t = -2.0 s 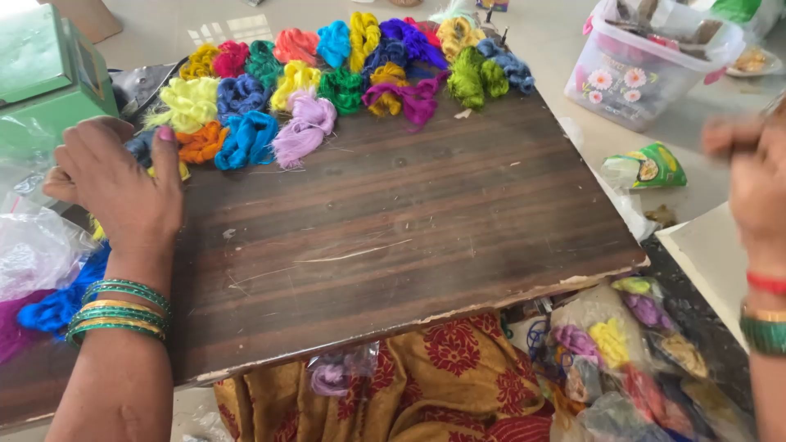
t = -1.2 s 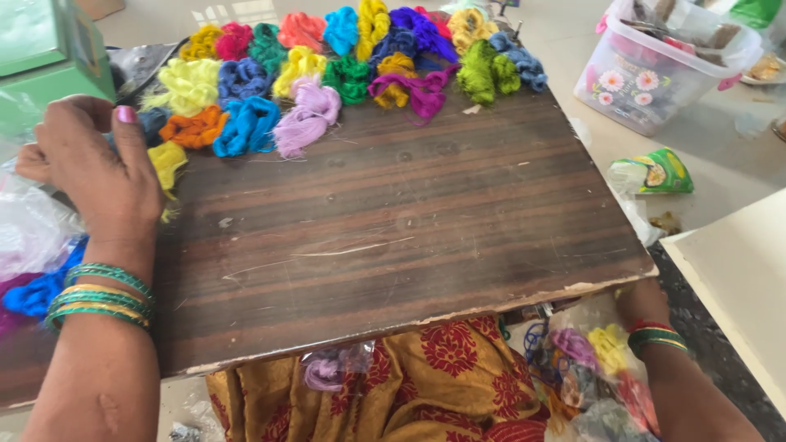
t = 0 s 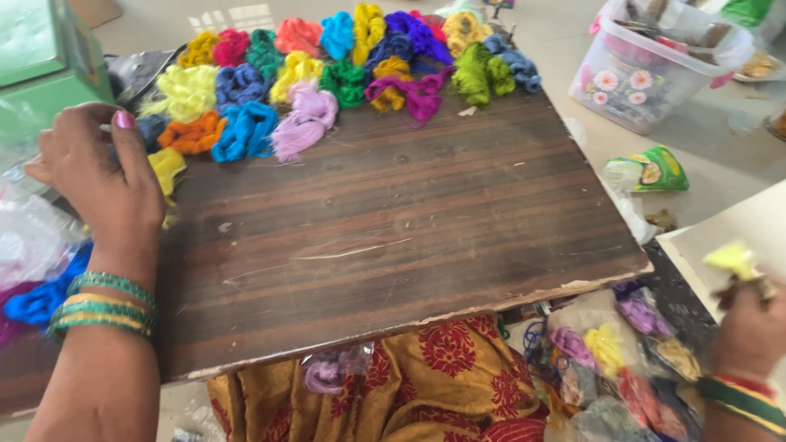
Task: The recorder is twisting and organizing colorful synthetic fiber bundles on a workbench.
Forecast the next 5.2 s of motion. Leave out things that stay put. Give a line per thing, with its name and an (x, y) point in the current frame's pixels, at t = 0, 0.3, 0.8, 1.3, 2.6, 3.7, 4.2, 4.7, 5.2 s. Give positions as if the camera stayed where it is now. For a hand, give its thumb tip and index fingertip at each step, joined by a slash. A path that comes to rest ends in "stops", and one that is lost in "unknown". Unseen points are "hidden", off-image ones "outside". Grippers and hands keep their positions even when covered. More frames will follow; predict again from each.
pale yellow fiber bundle: (731, 259) (595, 217) (471, 246) (545, 195) (408, 168) (375, 156) (402, 116) (362, 179) (368, 178)
small clear plastic bag: (736, 264) (604, 215) (468, 247) hidden hidden hidden hidden hidden hidden
left hand: (122, 139)/(122, 135) (359, 186)/(363, 161) (434, 260)/(429, 254) (528, 393)/(548, 355) (384, 174)/(388, 141) (356, 133)/(347, 131) (360, 129)/(370, 143) (363, 131)/(372, 154) (366, 134)/(377, 160)
right hand: (743, 293)/(737, 284) (635, 243)/(630, 228) (540, 245)/(527, 217) (576, 185)/(580, 128) (420, 152)/(410, 129) (407, 143)/(401, 124) (447, 110)/(435, 100) (393, 164)/(378, 135) (397, 153)/(389, 139)

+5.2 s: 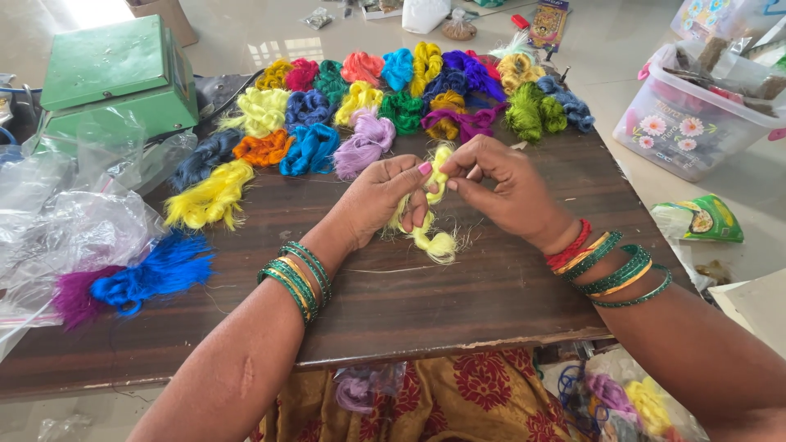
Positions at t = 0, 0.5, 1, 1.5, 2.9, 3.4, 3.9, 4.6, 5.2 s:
pale yellow fiber bundle: (431, 205) (433, 205) (436, 212) (439, 222) (435, 210) (437, 212) (439, 199) (435, 205) (447, 219)
left hand: (426, 164)/(432, 188) (434, 173)/(441, 197) (435, 188)/(421, 174) (434, 199)/(431, 183) (429, 176)/(427, 172) (434, 181)/(434, 169) (430, 165)/(431, 163) (423, 162)/(418, 153) (443, 185)/(437, 163)

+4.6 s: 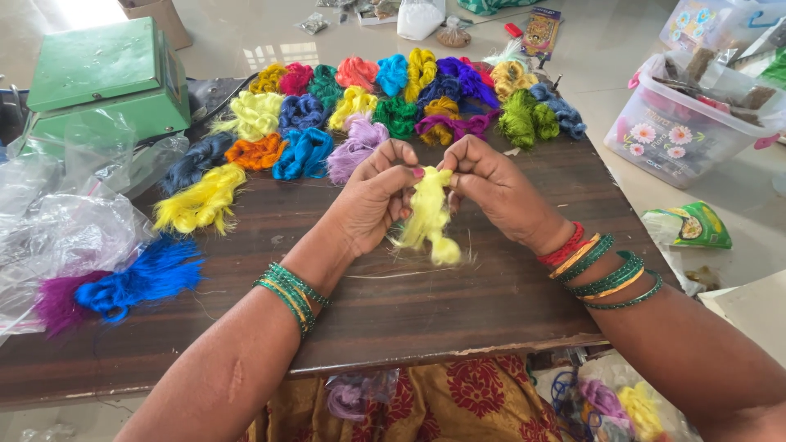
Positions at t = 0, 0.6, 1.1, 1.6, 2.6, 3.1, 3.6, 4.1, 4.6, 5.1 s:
pale yellow fiber bundle: (430, 211) (442, 226) (451, 204) (431, 180) (486, 128) (452, 216) (472, 192) (420, 179) (472, 209) (435, 182)
left hand: (418, 168)/(413, 159) (438, 191)/(432, 169) (405, 182)/(401, 158) (363, 151)/(363, 132) (389, 202)/(406, 187) (454, 229)/(456, 181) (380, 137)/(406, 149) (407, 170)/(426, 166) (414, 175)/(429, 170) (413, 190)/(412, 170)
right hand: (453, 179)/(447, 172) (444, 201)/(435, 182) (451, 179)/(433, 178) (460, 179)/(443, 175) (593, 75)/(602, 60) (449, 201)/(433, 180) (515, 192)/(491, 194) (433, 220)/(412, 146) (603, 108)/(596, 69) (454, 188)/(449, 179)

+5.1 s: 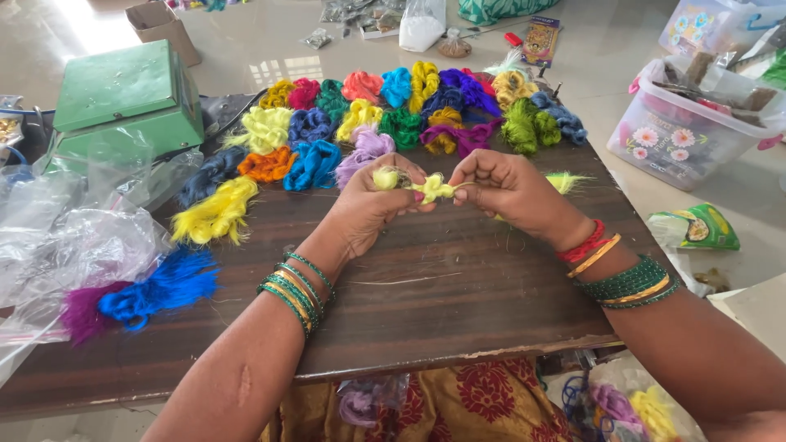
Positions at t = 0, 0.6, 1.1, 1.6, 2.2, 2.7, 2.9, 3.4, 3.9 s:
pale yellow fiber bundle: (440, 189) (447, 196) (444, 190) (441, 206) (439, 217) (436, 217) (438, 218) (444, 213) (448, 220)
left hand: (419, 197)/(417, 178) (424, 207)/(425, 189) (419, 197)/(430, 165) (445, 220)/(453, 170) (433, 198)/(430, 189) (434, 199)/(423, 193) (434, 200)/(424, 194) (435, 192)/(433, 190) (439, 200)/(436, 201)

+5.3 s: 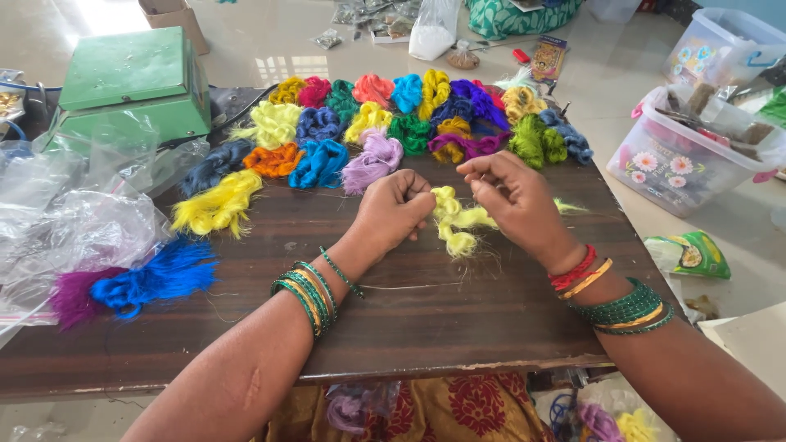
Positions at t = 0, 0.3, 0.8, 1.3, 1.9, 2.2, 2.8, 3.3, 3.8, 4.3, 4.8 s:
pale yellow fiber bundle: (461, 219) (456, 228) (457, 208) (457, 218) (454, 209) (434, 209) (449, 208) (448, 210) (450, 194) (447, 201) (466, 187)
left hand: (433, 199)/(429, 202) (439, 206)/(437, 208) (436, 194)/(433, 195) (451, 203)/(440, 202) (436, 185)/(432, 185) (436, 184)/(432, 178) (429, 183)/(421, 182) (439, 191)/(431, 188) (427, 177)/(425, 175) (412, 173)/(407, 169) (399, 169)/(391, 168)
right hand: (471, 185)/(462, 178) (456, 206)/(447, 196) (473, 187)/(464, 185) (475, 189)/(465, 178) (480, 190)/(476, 183) (455, 214)/(453, 202) (476, 203)/(457, 192) (463, 201)/(455, 195) (506, 184)/(491, 176) (508, 233)/(487, 229) (544, 213)/(527, 214)

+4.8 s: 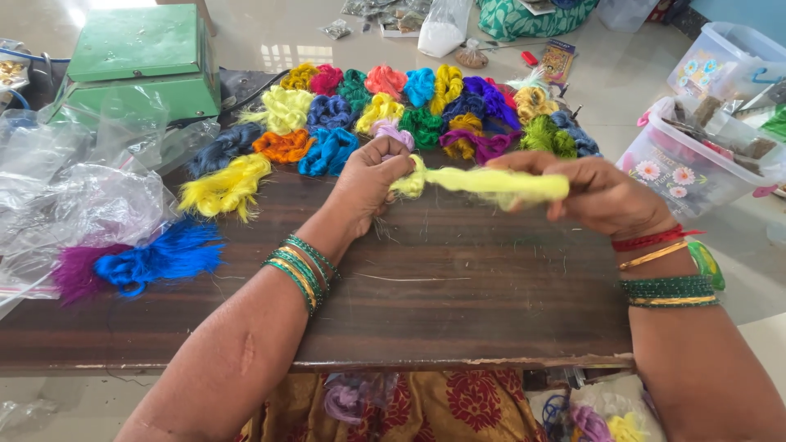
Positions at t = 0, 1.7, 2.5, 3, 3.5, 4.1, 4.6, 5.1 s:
pale yellow fiber bundle: (481, 183) (501, 221) (549, 222) (448, 218) (536, 215) (491, 227) (472, 215) (450, 206)
left hand: (414, 161)/(406, 160) (436, 207)/(434, 207) (434, 215)/(432, 215) (439, 209)/(438, 210) (439, 215)/(438, 213) (444, 205)/(440, 207) (438, 193)/(437, 194) (439, 201)/(434, 199)

